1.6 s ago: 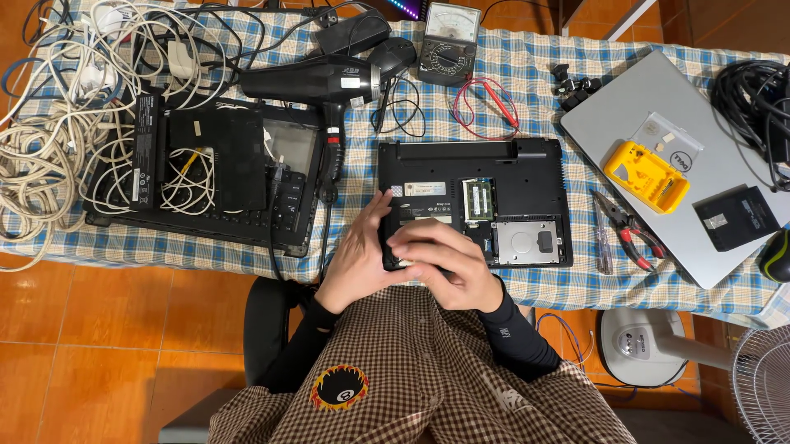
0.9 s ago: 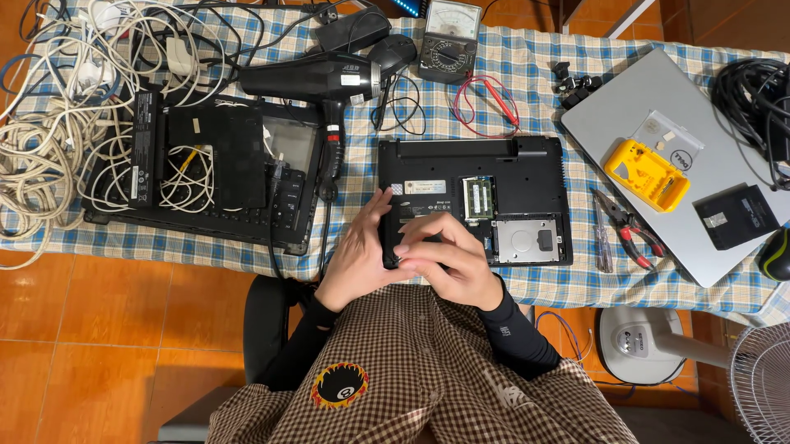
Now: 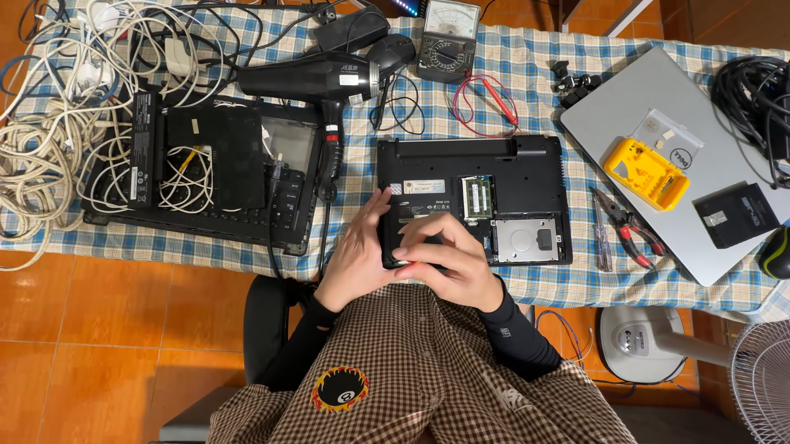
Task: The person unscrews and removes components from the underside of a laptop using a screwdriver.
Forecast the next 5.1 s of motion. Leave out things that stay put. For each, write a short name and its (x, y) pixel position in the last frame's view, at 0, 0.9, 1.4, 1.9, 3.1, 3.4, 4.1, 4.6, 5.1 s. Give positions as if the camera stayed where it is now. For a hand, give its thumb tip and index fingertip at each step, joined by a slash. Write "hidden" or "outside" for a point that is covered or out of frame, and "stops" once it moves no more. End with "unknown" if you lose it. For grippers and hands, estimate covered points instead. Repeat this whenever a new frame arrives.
right hand: (399, 276)/(398, 253) (402, 271)/(396, 255) (397, 278)/(393, 256) (401, 269)/(397, 250) (404, 272)/(399, 251) (409, 263)/(400, 247) (404, 272)/(398, 253) (407, 267)/(400, 248) (409, 263)/(401, 245)

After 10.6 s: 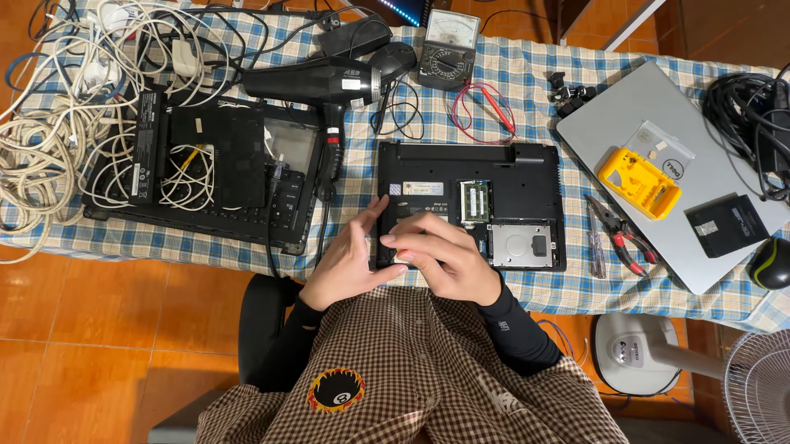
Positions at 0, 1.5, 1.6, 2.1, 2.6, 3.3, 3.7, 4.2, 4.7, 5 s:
right hand: (401, 254)/(389, 240) (399, 263)/(390, 249) (403, 259)/(392, 243) (399, 263)/(390, 246) (396, 269)/(388, 252) (401, 261)/(389, 246) (394, 273)/(387, 254) (395, 274)/(387, 255) (399, 269)/(391, 252) (402, 263)/(391, 252)

